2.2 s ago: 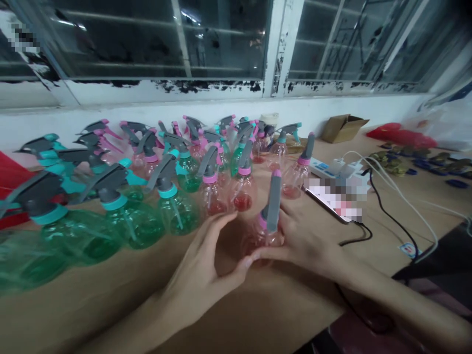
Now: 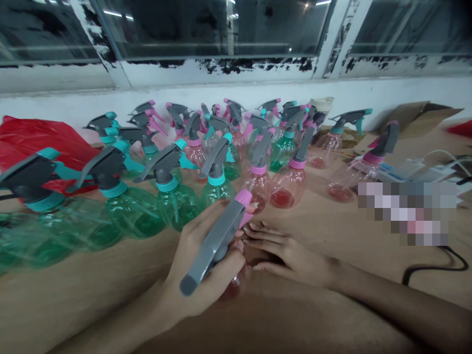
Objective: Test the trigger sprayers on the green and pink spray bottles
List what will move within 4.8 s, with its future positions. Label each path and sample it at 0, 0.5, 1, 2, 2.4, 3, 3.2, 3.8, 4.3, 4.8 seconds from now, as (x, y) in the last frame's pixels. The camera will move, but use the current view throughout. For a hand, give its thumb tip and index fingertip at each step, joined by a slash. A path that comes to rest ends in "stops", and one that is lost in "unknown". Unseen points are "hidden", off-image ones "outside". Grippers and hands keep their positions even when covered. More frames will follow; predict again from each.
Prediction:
left hand: (235, 243)/(237, 252) (238, 243)/(239, 240) (234, 237)/(234, 233) (233, 237)/(230, 241) (230, 236)/(240, 226) (234, 238)/(240, 237) (234, 240)/(240, 235) unknown
right hand: (258, 273)/(243, 243) (258, 267)/(251, 238) (260, 265)/(255, 232) (262, 260)/(256, 230) (263, 258)/(256, 231) (263, 259)/(255, 231) (263, 258)/(254, 230) (265, 252)/(255, 231) stops

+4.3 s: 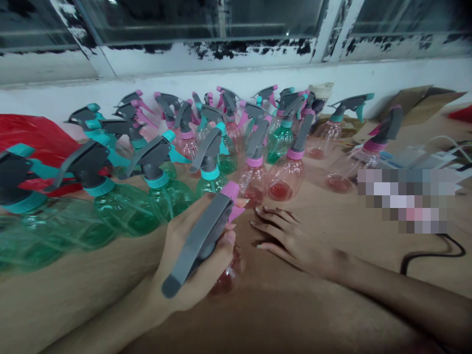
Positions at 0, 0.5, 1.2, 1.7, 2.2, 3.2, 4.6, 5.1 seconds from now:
pink spray bottle with grey trigger head: (217, 256) (217, 256) (216, 257) (216, 259) (249, 253) (334, 170) (323, 163) (323, 163)
pink spray bottle with grey trigger head: (359, 161) (359, 161) (359, 161) (359, 161) (359, 161) (359, 161) (467, 133) hidden
left hand: (229, 233)/(225, 239) (227, 235)/(237, 228) (225, 233)/(220, 239) (228, 231)/(234, 229) (268, 223)/(269, 200) (294, 232)/(287, 228) (334, 217)/(328, 221) (343, 223)/(327, 199)
right hand: (262, 247)/(252, 225) (262, 247)/(252, 225) (262, 247)/(252, 226) (261, 248)/(252, 225) (280, 318)/(258, 232) (334, 178)/(339, 162) (361, 146)/(361, 145) (341, 211)/(347, 195)

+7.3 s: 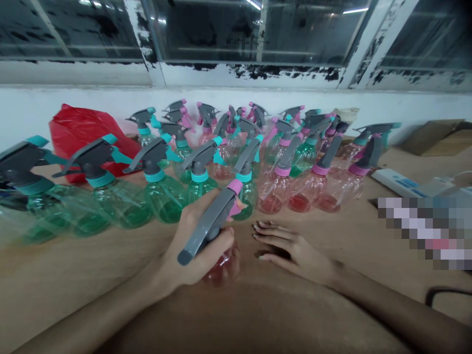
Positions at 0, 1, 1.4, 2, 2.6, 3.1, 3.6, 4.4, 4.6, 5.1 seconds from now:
left hand: (230, 229)/(235, 221) (249, 238)/(249, 213) (251, 241)/(246, 210) unknown

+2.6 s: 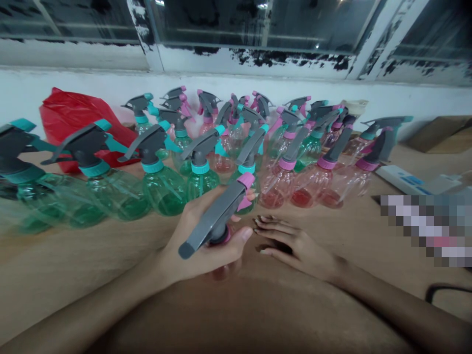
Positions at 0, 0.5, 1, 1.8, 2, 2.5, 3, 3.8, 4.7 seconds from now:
left hand: (243, 226)/(247, 208) (242, 220)/(242, 215) (240, 217)/(243, 207) (231, 225)/(241, 212) (231, 225)/(245, 206) (232, 221)/(238, 216) (233, 220)/(240, 209) (234, 224)/(241, 216) (237, 223)/(248, 213)

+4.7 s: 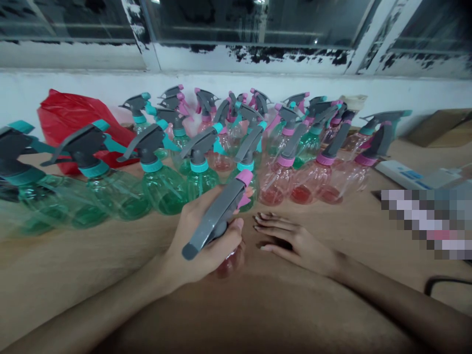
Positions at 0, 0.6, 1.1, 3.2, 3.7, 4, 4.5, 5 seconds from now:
pink spray bottle with grey trigger head: (221, 239) (238, 246) (351, 238) hidden hidden hidden hidden hidden
green spray bottle with grey trigger head: hidden hidden hidden outside outside outside outside (100, 296)
left hand: (236, 220)/(246, 210) (251, 221)/(252, 219) unknown
right hand: (266, 252)/(253, 230) (268, 265)/(254, 228) (336, 279)/(326, 215) (243, 254)/(227, 220) (125, 349)/(124, 319) (132, 337)/(137, 309) (54, 335)/(69, 268) (124, 334)/(125, 247)

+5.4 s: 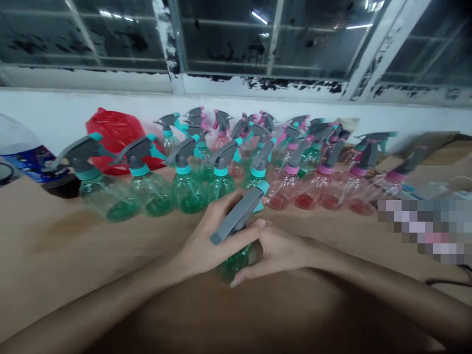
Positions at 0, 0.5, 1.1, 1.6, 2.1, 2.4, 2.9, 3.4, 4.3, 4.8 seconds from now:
green spray bottle with grey trigger head: (235, 244) (246, 231) (247, 224) (244, 229) stops
left hand: (259, 223)/(260, 210) (252, 216)/(267, 199) (254, 217)/(262, 214) (251, 218)/(264, 202) (254, 216)/(264, 204) (258, 215)/(264, 209) (257, 216)/(265, 206) (254, 216)/(266, 202) (254, 217)/(262, 213) (253, 216)/(264, 198)
right hand: (237, 291)/(218, 237) (264, 275)/(250, 226) (263, 269)/(249, 229) (261, 260)/(249, 230) (261, 254)/(251, 232) stops

